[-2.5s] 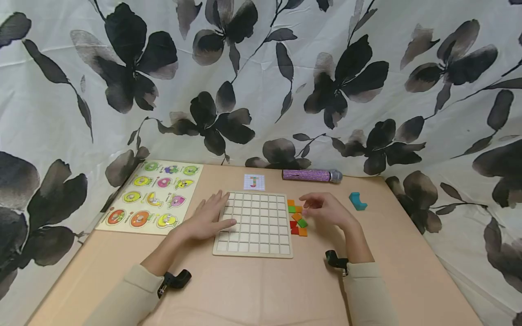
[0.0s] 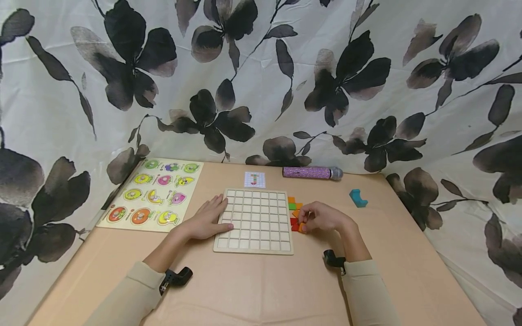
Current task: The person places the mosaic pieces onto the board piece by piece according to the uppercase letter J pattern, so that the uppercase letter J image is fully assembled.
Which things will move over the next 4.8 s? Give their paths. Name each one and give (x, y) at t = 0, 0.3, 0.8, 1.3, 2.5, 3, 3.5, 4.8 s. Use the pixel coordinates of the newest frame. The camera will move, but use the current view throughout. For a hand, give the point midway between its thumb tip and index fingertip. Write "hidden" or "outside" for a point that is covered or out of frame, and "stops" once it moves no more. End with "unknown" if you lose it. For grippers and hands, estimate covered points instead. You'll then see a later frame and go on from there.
orange square mosaic tile: (302, 226) (300, 213) (284, 190) (266, 186) (249, 196) (248, 200) stops
right hand: (300, 227) (299, 213) (283, 191) (266, 187) (248, 198) (247, 202) (246, 202) (255, 191)

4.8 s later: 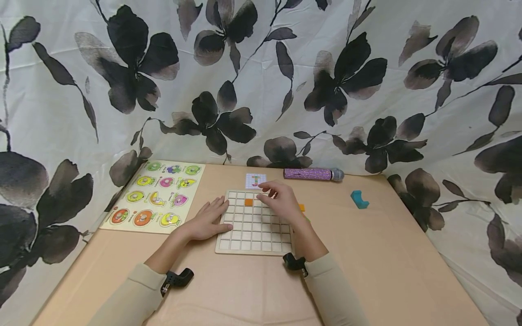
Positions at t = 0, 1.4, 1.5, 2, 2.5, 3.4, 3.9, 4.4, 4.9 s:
green square mosaic tile: (305, 221) (305, 221) (305, 221) (305, 221) (304, 220) (305, 217) (305, 213) (298, 204) (283, 198)
right hand: (256, 192) (294, 197) (296, 199) (302, 213) (303, 220) (305, 219) (307, 213) (298, 204) (283, 196)

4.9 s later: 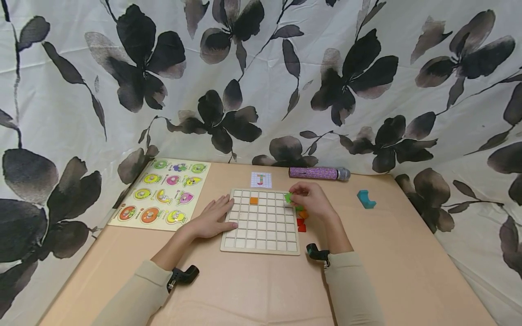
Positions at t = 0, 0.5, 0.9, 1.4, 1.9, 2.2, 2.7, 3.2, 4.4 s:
green square mosaic tile: (289, 197) (278, 192) (269, 190) (265, 192) (263, 198) stops
right hand: (288, 196) (278, 193) (270, 191) (265, 193) (262, 199) (263, 201) (262, 203) (262, 203) (266, 192)

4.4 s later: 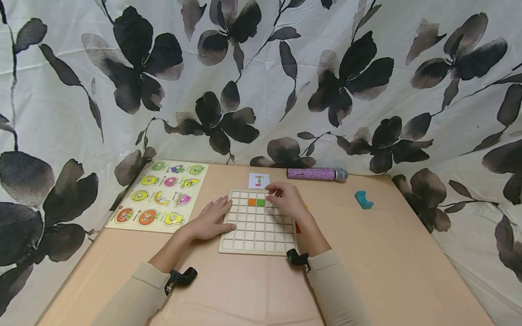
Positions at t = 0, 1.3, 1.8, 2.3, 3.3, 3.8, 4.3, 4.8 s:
right hand: (264, 193) (295, 190) (300, 198) (300, 204) (301, 208) (303, 207) (305, 201) (301, 198)

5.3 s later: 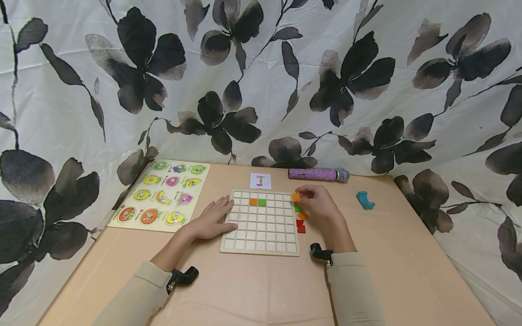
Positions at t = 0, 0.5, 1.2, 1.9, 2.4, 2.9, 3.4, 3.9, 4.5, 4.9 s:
orange square mosaic tile: (295, 197) (288, 196) (277, 196) (273, 200) (271, 202) stops
right hand: (296, 196) (288, 197) (278, 195) (273, 200) (270, 202) (270, 204) (269, 205) (270, 203) (278, 194) (285, 191)

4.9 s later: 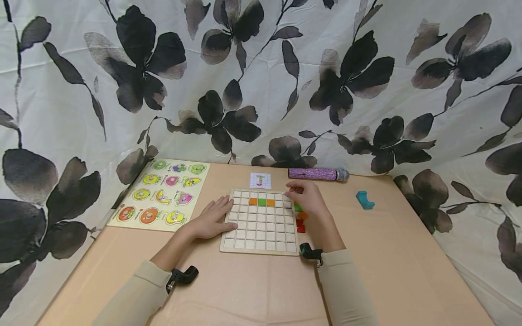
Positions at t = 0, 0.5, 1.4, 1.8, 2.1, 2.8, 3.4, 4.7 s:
right hand: (285, 190) (290, 190) (295, 195) (294, 198) (294, 199) (293, 199) (294, 198) (295, 193)

